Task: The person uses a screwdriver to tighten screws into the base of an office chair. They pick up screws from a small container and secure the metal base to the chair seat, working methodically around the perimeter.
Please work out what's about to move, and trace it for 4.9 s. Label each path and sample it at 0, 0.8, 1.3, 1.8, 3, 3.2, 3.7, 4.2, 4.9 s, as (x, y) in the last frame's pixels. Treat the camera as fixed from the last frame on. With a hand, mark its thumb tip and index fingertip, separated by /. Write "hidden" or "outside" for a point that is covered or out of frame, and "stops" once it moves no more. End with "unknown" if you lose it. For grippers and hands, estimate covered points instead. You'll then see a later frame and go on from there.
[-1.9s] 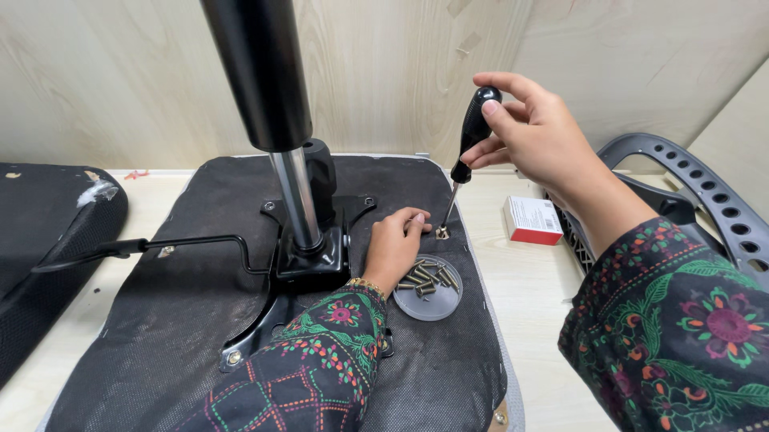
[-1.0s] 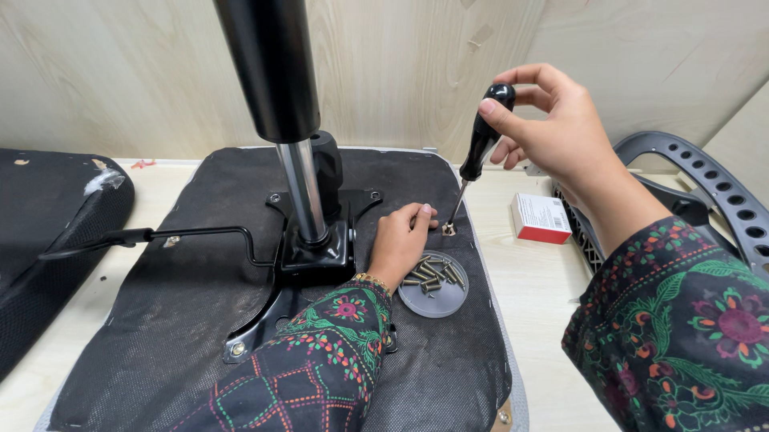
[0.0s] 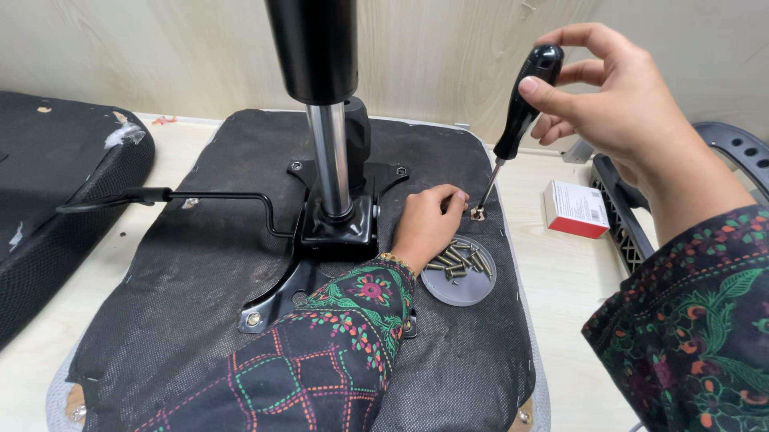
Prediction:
black-handled screwdriver: (518, 119) (530, 118) (532, 118) (531, 118) (531, 123) (525, 116) (528, 119) (528, 114) (538, 120)
left hand: (461, 194)/(464, 195) (459, 195)/(462, 196) (459, 196)/(463, 197) (459, 195)/(464, 197) (460, 194)/(463, 196) (461, 195)/(464, 196) (460, 194)/(463, 197) (465, 200)/(467, 205) (445, 220)/(457, 213)
right hand: (532, 93)/(544, 44) (547, 86)/(568, 35) (551, 77)/(580, 34) (541, 77)/(580, 36) (540, 82)/(575, 54) (542, 76)/(544, 37) (542, 86)/(555, 44) (534, 80)/(560, 31) (553, 89)/(554, 44)

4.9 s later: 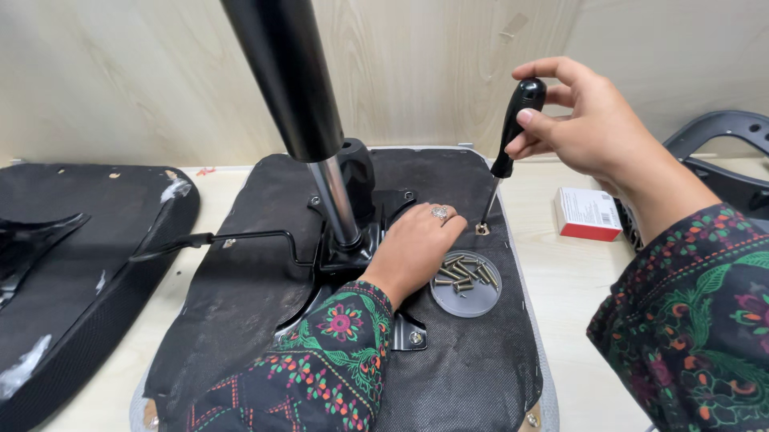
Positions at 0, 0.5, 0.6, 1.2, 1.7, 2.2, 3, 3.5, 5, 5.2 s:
left hand: (444, 237)/(455, 229) (442, 235)/(425, 223) (445, 232)/(426, 221) (421, 233)/(417, 226) (415, 222)/(412, 211) (413, 227)/(414, 201) (412, 221)/(414, 201) (412, 222)/(414, 208) stops
right hand: (518, 114)/(516, 75) (514, 113)/(560, 76) (525, 113)/(546, 69) (518, 107)/(523, 78) (507, 121)/(530, 77) (508, 105)/(531, 87) (541, 105)/(532, 84) (531, 112)/(516, 76) (521, 108)/(546, 81) (526, 108)/(515, 72)

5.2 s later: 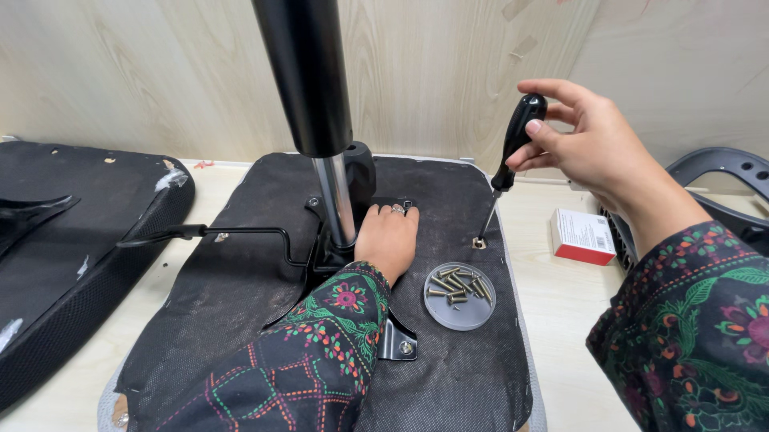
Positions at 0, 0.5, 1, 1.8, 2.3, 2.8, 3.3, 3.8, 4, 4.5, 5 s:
black-handled screwdriver: (512, 155) (508, 157) (506, 158) (501, 159) (505, 161) (508, 161) (498, 165) (511, 160) stops
right hand: (526, 123)/(517, 88) (522, 119)/(514, 94) (515, 123)/(514, 95) (509, 135)/(519, 100) (510, 133)/(514, 104) (520, 121)/(515, 98) (504, 135)/(501, 102) (522, 125)/(519, 93) (523, 128)/(541, 99) (517, 130)/(526, 96) (525, 125)/(525, 89)

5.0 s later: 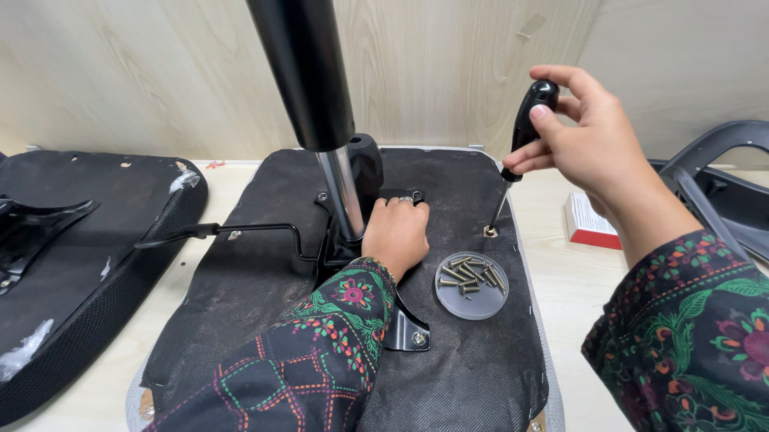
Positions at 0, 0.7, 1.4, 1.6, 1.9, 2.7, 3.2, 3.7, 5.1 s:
left hand: (418, 228)/(416, 221) (412, 228)/(412, 224) (412, 229)/(414, 225) (412, 229)/(413, 226) (411, 229)/(412, 225) (431, 221)/(420, 222) (449, 238)/(434, 206) (448, 240)/(431, 210) (445, 239)/(425, 214)
right hand: (535, 108)/(534, 70) (513, 109)/(539, 84) (510, 123)/(527, 87) (518, 107)/(513, 84) (513, 115)/(530, 91) (529, 109)/(522, 81) (527, 119)/(529, 78) (525, 122)/(547, 79) (526, 112)/(527, 85)

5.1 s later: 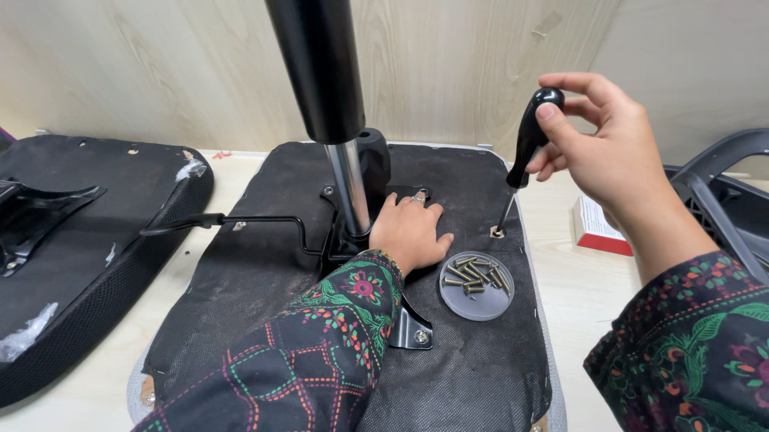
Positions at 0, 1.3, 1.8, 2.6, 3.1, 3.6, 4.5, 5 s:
black-handled screwdriver: (526, 151) (541, 153) (542, 156) (542, 148) (543, 150) (539, 150) (531, 153) (532, 152)
right hand: (540, 112)/(542, 84) (550, 109)/(582, 87) (551, 114)/(583, 96) (553, 118)/(552, 79) (554, 117)/(569, 82) (551, 110)/(569, 81) (549, 118)/(555, 89) (553, 108)/(544, 85)

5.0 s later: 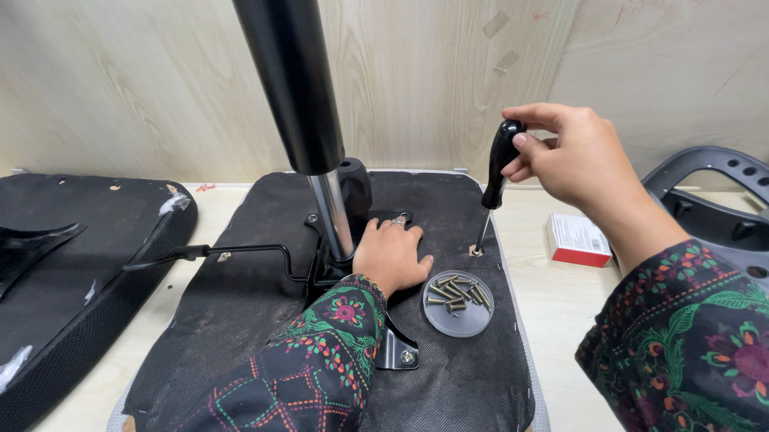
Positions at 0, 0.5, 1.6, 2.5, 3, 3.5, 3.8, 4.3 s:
right hand: (513, 136)/(504, 116) (498, 146)/(519, 130) (509, 137)/(515, 120) (514, 142)/(505, 114) (506, 144)/(508, 122) (505, 152)/(524, 116) (516, 138)/(516, 121) (522, 143)/(510, 118)

